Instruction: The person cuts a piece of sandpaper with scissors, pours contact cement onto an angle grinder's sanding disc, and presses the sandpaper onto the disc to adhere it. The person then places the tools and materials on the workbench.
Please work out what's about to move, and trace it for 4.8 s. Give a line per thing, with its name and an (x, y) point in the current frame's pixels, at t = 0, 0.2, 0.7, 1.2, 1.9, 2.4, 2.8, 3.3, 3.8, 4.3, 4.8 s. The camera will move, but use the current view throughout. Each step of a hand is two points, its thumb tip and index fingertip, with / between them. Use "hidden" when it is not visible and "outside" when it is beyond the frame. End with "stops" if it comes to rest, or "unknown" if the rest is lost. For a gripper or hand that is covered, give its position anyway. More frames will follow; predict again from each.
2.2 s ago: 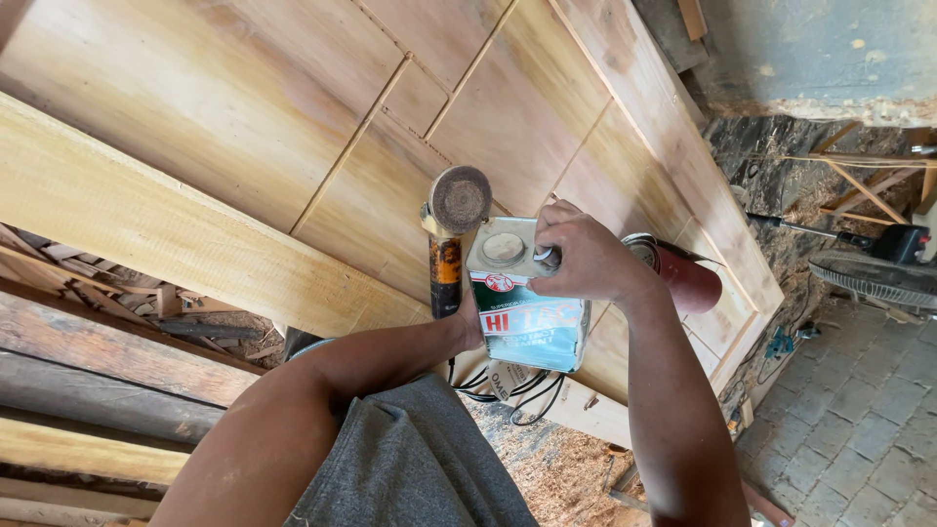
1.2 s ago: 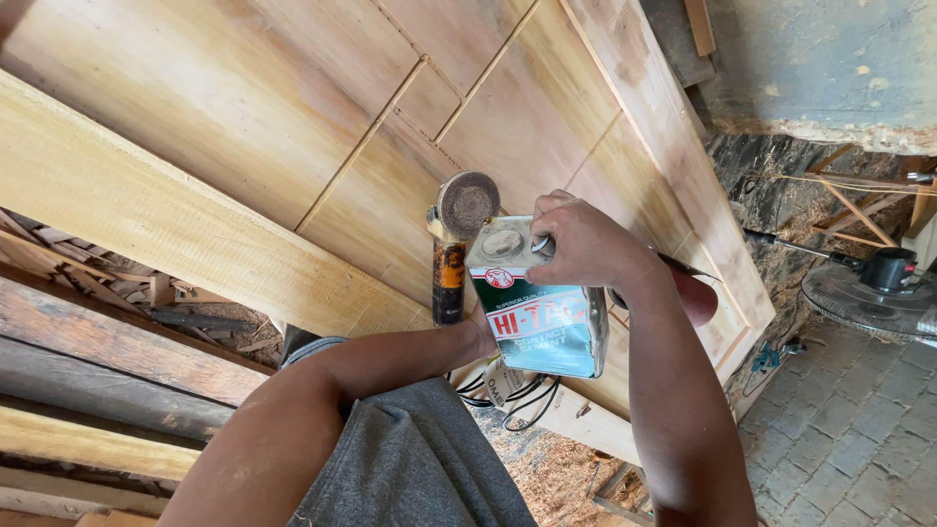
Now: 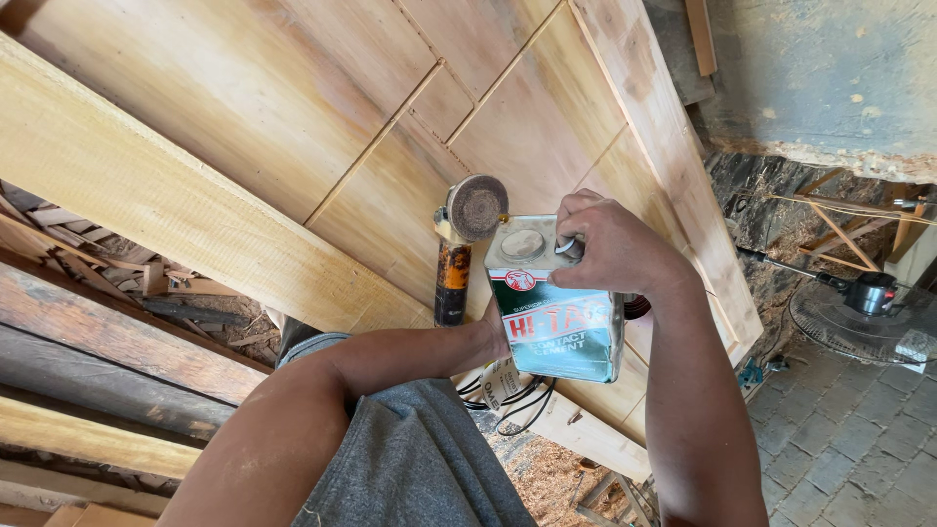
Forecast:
Hi-Tac contact cement can: (553, 303) (556, 302) (560, 301) (548, 312) (542, 290) (547, 296) (548, 301) (598, 313) (666, 359) (550, 313) (545, 313)
left hand: (526, 273)/(555, 292) (528, 273)/(557, 291) (532, 273)/(565, 292) (521, 294)/(542, 311) (522, 275)/(537, 282) (513, 280)/(532, 290) (502, 276)/(530, 288) (523, 263)/(542, 279) (561, 283)/(572, 291) (506, 275)/(537, 284) (517, 288)/(539, 300)
right hand: (560, 282)/(567, 256) (562, 280)/(569, 254) (565, 284)/(575, 256) (550, 296)/(560, 270) (547, 285)/(560, 265) (551, 289)/(559, 269) (573, 310)/(580, 284) (647, 378)/(666, 349) (715, 437)/(751, 414) (586, 333)/(600, 309) (559, 303)/(571, 279)

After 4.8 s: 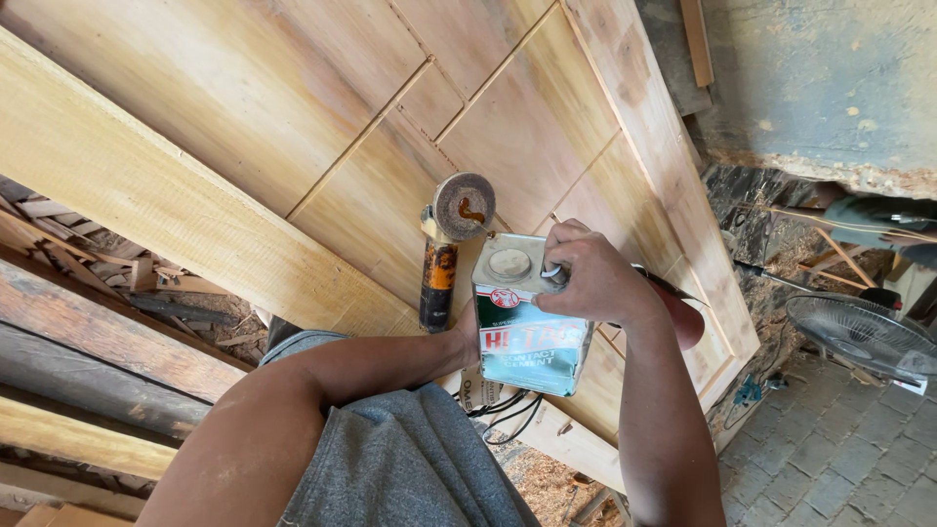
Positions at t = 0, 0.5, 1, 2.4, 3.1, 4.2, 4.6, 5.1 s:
Hi-Tac contact cement can: (530, 315) (532, 311) (534, 307) (551, 310) (528, 292) (527, 305) (552, 311) (684, 361)
left hand: (505, 289)/(526, 303) (505, 284)/(528, 302) (510, 281)/(539, 298) (526, 280)/(556, 295) (486, 260)/(513, 269) (490, 282)/(512, 291) (489, 278)/(521, 284) (562, 293)/(571, 320)
right hand: (541, 302)/(554, 277) (535, 281)/(543, 256) (536, 277)/(544, 251) (560, 298)/(572, 264) (551, 318)/(564, 292) (545, 311)/(550, 285) (591, 346)/(605, 317) (762, 456)/(786, 418)

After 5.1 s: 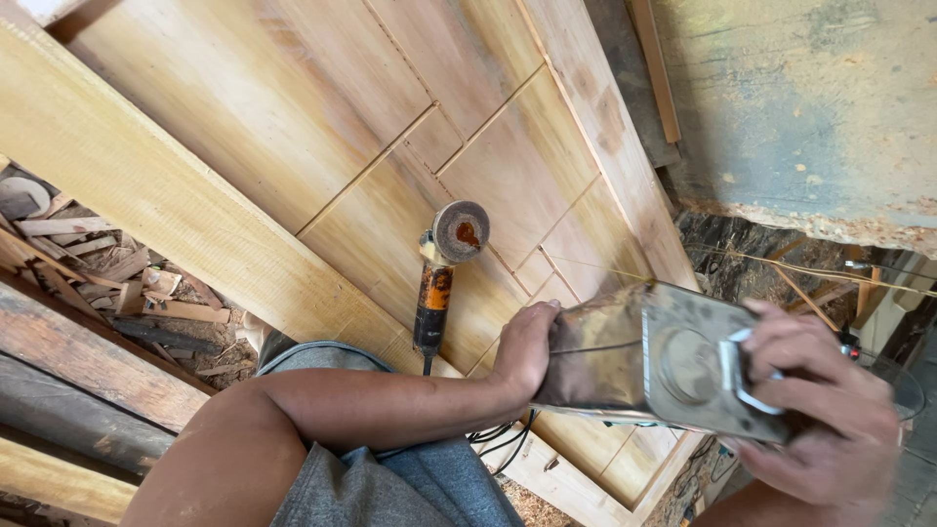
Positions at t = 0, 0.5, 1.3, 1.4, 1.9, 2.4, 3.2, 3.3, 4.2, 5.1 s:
Hi-Tac contact cement can: (659, 359) (632, 348) (534, 328) (532, 329) (533, 332) (537, 332) (533, 311) (528, 307) (523, 308) (533, 312)
cut piece of maroon sandpaper: (470, 411) (470, 411) (470, 411) (470, 411) (470, 411) (470, 411) (470, 411) (470, 411) (472, 414) (567, 254)
left hand: (550, 304)/(558, 330) (527, 296)/(540, 307) (474, 266)/(478, 269) (471, 269)/(478, 274) (467, 277)/(465, 273) (468, 283)/(464, 293) (476, 300)/(454, 294) (477, 300)/(453, 294) (473, 402)/(478, 371) (534, 239)/(577, 223)
right hand: (728, 435)/(745, 399) (680, 418)/(699, 383) (572, 406)/(601, 382) (570, 407)/(599, 383) (571, 405)/(597, 376) (573, 405)/(601, 375) (568, 371)/(585, 350) (561, 365)/(578, 345) (546, 372)/(564, 350) (547, 372)/(564, 356)

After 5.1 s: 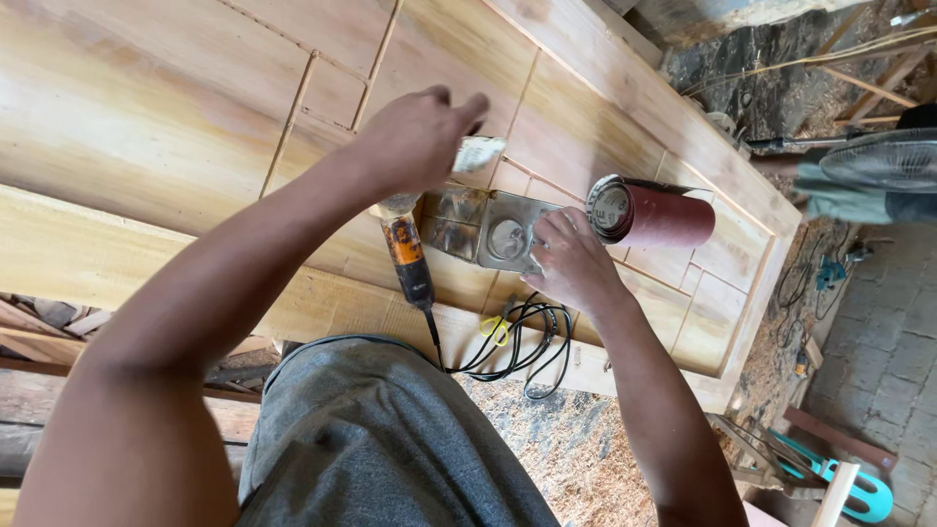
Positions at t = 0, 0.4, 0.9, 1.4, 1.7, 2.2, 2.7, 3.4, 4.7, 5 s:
Hi-Tac contact cement can: (490, 228) (494, 229) (487, 239) (492, 236) (499, 236) (512, 238) (680, 269) (723, 345) (690, 329) (690, 329)
cut piece of maroon sandpaper: (476, 152) (500, 169) (477, 186) (430, 160) (419, 169) (400, 171) (400, 175) (400, 175) (431, 177) (409, 186)
orange and black angle grinder: (403, 237) (403, 237) (403, 237) (403, 237) (403, 237) (403, 237) (403, 237) (403, 237) (382, 203) (375, 221)
left hand: (436, 152)/(475, 113) (472, 161)/(503, 147) (466, 145)/(513, 140) (393, 134)/(415, 125) (412, 177)/(421, 160) (378, 214)/(409, 185) (360, 240)/(379, 201) (459, 327)/(469, 301) (384, 239)/(382, 213) (381, 259)/(361, 208)
right hand: (527, 282)/(539, 259) (526, 282)/(539, 260) (526, 284)/(539, 260) (526, 282)/(537, 260) (526, 282)/(538, 259) (529, 285)/(541, 259) (643, 328)/(670, 311) (694, 347)/(710, 346) (356, 207)/(411, 160) (346, 220)/(398, 167)

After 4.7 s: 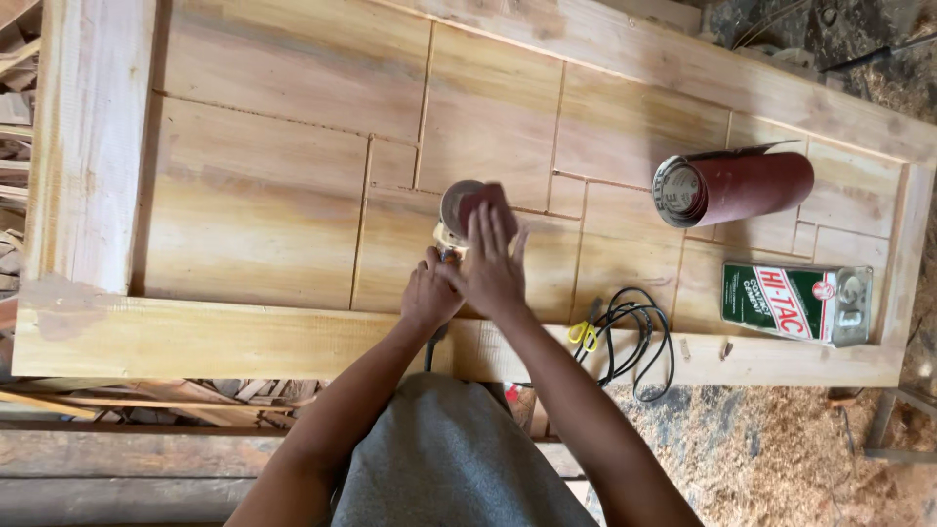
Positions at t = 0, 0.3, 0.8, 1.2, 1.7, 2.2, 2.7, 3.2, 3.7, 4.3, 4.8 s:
cut piece of maroon sandpaper: (488, 214) (470, 227) (494, 195) (478, 198) (467, 223) (479, 203) (463, 195) (465, 225) (473, 227) (502, 260) (481, 299)
left hand: (460, 278)/(453, 255) (461, 295)/(434, 255) (456, 293)/(434, 265) (466, 289)/(443, 273) (466, 288)/(435, 252) (471, 287)/(445, 256) (470, 283)/(447, 252) (463, 290)/(441, 241) (467, 283)/(434, 251) (460, 282)/(471, 284) (431, 304)/(436, 299)
right hand: (429, 257)/(467, 203) (423, 271)/(457, 213) (431, 251)/(477, 202) (422, 262)/(467, 212) (421, 267)/(456, 214) (419, 256)/(462, 204) (409, 254)/(458, 198) (413, 273)/(450, 217) (461, 258)/(466, 241) (538, 267)/(516, 259) (510, 264)/(486, 268)

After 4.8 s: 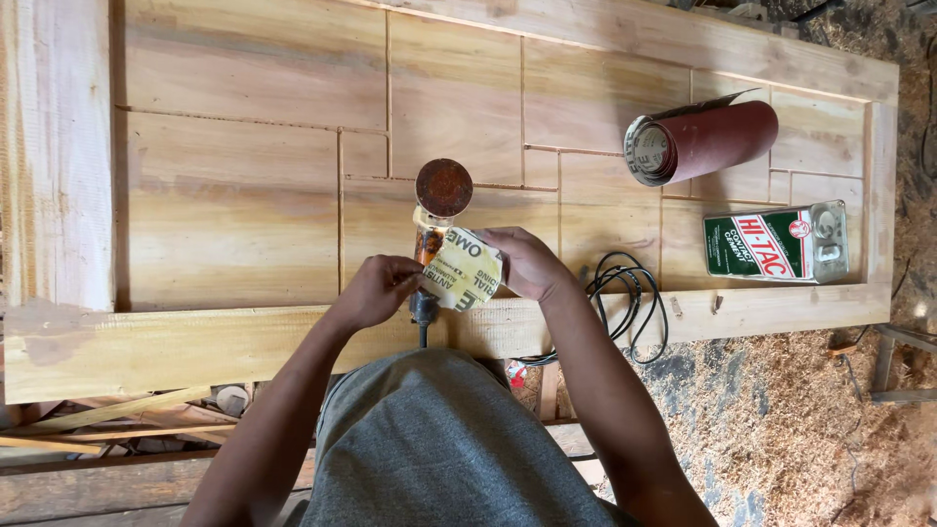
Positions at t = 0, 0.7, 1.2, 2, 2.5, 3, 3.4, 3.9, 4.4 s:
cut piece of maroon sandpaper: (464, 268) (448, 177) (441, 236) (430, 194) (422, 213) (455, 208) (457, 234) (452, 282) (470, 161)
left hand: (416, 280)/(421, 276) (441, 277)/(405, 242) (442, 283)/(408, 243) (442, 286)/(408, 245) (444, 285)/(409, 244) (440, 286)/(402, 243) (431, 268)/(445, 273) (417, 278)/(420, 281) (401, 252)/(393, 238)
right hand: (487, 230)/(466, 238) (449, 190)/(444, 167) (466, 215)/(461, 200) (412, 223)/(426, 186) (406, 227)/(420, 187) (470, 221)/(463, 208) (502, 237)/(483, 231) (480, 241)/(457, 244) (477, 184)/(477, 165)

